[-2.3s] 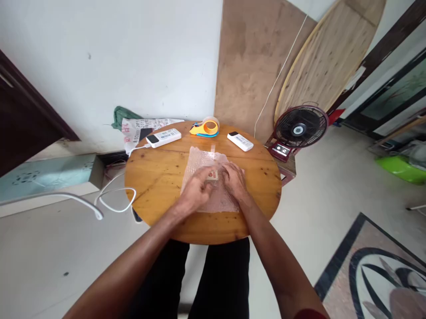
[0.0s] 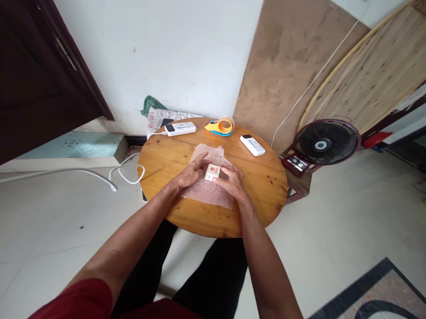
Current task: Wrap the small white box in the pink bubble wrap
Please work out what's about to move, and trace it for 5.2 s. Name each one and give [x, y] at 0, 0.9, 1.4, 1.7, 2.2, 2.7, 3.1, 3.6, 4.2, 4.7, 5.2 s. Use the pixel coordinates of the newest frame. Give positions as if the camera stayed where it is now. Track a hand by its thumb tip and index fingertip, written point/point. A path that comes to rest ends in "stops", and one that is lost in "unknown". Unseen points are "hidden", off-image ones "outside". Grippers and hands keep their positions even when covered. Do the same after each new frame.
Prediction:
pink bubble wrap sheet: [211, 180] [211, 180] [211, 180] [211, 180] [211, 180] [215, 170] [216, 165] [213, 163] [213, 165] [211, 161] [209, 164]
left hand: [204, 174]/[209, 153] [205, 174]/[210, 156] [204, 175]/[211, 157] [205, 174]/[210, 156] [192, 199]/[203, 187] [199, 189]/[205, 190] [211, 168]/[210, 168] [214, 168]/[209, 171] [212, 170]/[208, 171] [212, 169]/[213, 165] [196, 166]/[198, 160]
right hand: [213, 179]/[217, 170] [214, 181]/[216, 171] [220, 181]/[221, 164] [230, 172]/[231, 164] [232, 175]/[229, 169] [230, 176]/[226, 171] [233, 165]/[226, 169] [222, 172]/[219, 171] [222, 174]/[222, 174] [209, 178]/[209, 174] [210, 178]/[210, 175]

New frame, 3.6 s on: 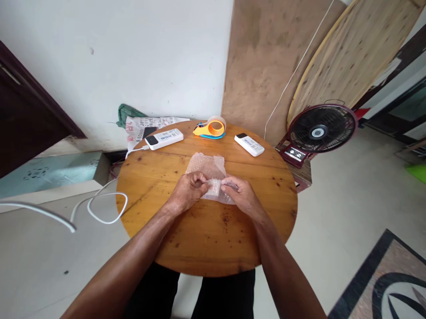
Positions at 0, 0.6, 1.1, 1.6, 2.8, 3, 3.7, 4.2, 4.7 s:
pink bubble wrap sheet: [210, 179] [210, 181] [208, 177] [205, 180] [209, 177] [209, 177] [216, 178] [221, 182] [218, 183]
left hand: [212, 185]/[206, 188] [210, 187]/[206, 189] [209, 185]/[210, 179] [190, 183]/[191, 175] [207, 188]/[205, 189] [204, 195]/[209, 196] [209, 195]/[216, 191] stops
right hand: [223, 187]/[219, 185] [223, 187]/[223, 187] [209, 198]/[208, 193] [209, 198]/[209, 193] [209, 198]/[205, 186] [210, 199]/[207, 181] [215, 200]/[217, 176] [234, 191]/[235, 190] [227, 192]/[229, 199]

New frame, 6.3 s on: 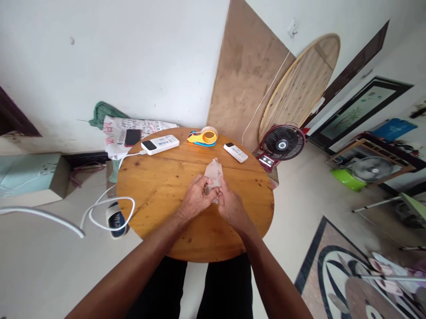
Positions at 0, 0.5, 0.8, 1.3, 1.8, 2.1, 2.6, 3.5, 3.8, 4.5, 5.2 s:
pink bubble wrap sheet: [214, 179] [214, 181] [214, 179] [213, 182] [212, 181] [213, 180] [214, 178] [214, 175] [214, 175] [212, 185] [214, 192]
left hand: [214, 189]/[213, 186] [211, 192]/[212, 191] [212, 193]/[213, 192] [212, 194]/[220, 185] [211, 194]/[218, 188] [211, 194]/[218, 187] [211, 193]/[218, 188] [211, 193]/[218, 187] [212, 191]/[216, 185] [211, 188]/[208, 178] [206, 192]/[209, 188]
right hand: [222, 196]/[219, 177] [227, 183]/[220, 178] [224, 178]/[216, 176] [215, 176]/[209, 178] [219, 173]/[222, 164] [214, 170]/[216, 171] [214, 168]/[215, 170] [214, 165]/[215, 163] [215, 167]/[217, 167] [215, 181]/[217, 182] [214, 194]/[211, 194]

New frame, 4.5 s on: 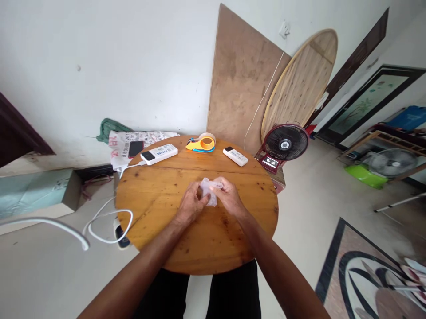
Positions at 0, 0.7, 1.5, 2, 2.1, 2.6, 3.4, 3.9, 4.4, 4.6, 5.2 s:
pink bubble wrap sheet: [209, 191] [211, 199] [208, 203] [207, 191] [206, 190] [209, 191] [208, 193] stops
left hand: [208, 195]/[206, 185] [204, 199]/[206, 195] [206, 204]/[211, 188] [207, 195]/[205, 191] [206, 193]/[204, 191] [205, 191]/[203, 184] [204, 193]/[208, 190] [204, 193]/[208, 191] [202, 192]/[202, 187] [203, 192]/[200, 182] [206, 198]/[206, 191]
right hand: [210, 188]/[213, 189] [211, 202]/[208, 201] [212, 207]/[206, 205] [209, 194]/[207, 183] [208, 198]/[205, 183] [209, 196]/[206, 184] [207, 203]/[203, 187] [206, 204]/[203, 188] [206, 204]/[203, 193] [205, 204]/[202, 193] [206, 196]/[205, 188]

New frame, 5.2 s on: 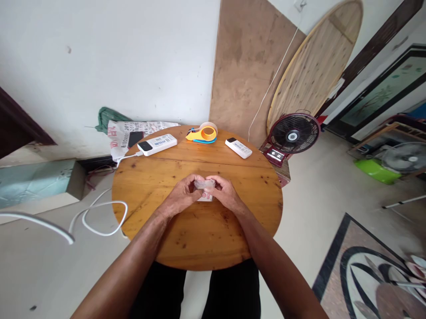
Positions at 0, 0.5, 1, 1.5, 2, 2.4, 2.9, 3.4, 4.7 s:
left hand: [205, 191]/[205, 183] [205, 189]/[203, 179] [205, 190]/[204, 182] [206, 189]/[205, 183] [207, 185]/[207, 184] stops
right hand: [205, 189]/[204, 180] [205, 192]/[203, 179] [205, 191]/[203, 181] [207, 190]/[203, 181] [206, 187]/[203, 183] [206, 185]/[203, 181] [209, 183]/[203, 182] [207, 191]/[202, 187] [208, 192]/[204, 190]

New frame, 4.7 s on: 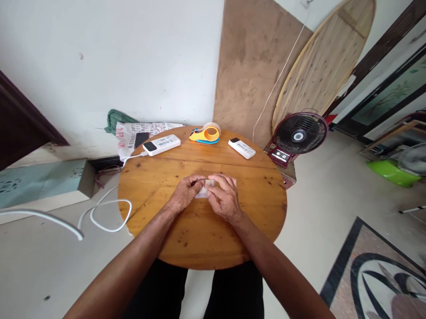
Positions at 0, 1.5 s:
left hand: [209, 182]/[209, 183] [197, 176]/[195, 172]
right hand: [210, 192]/[206, 189] [226, 185]/[219, 178]

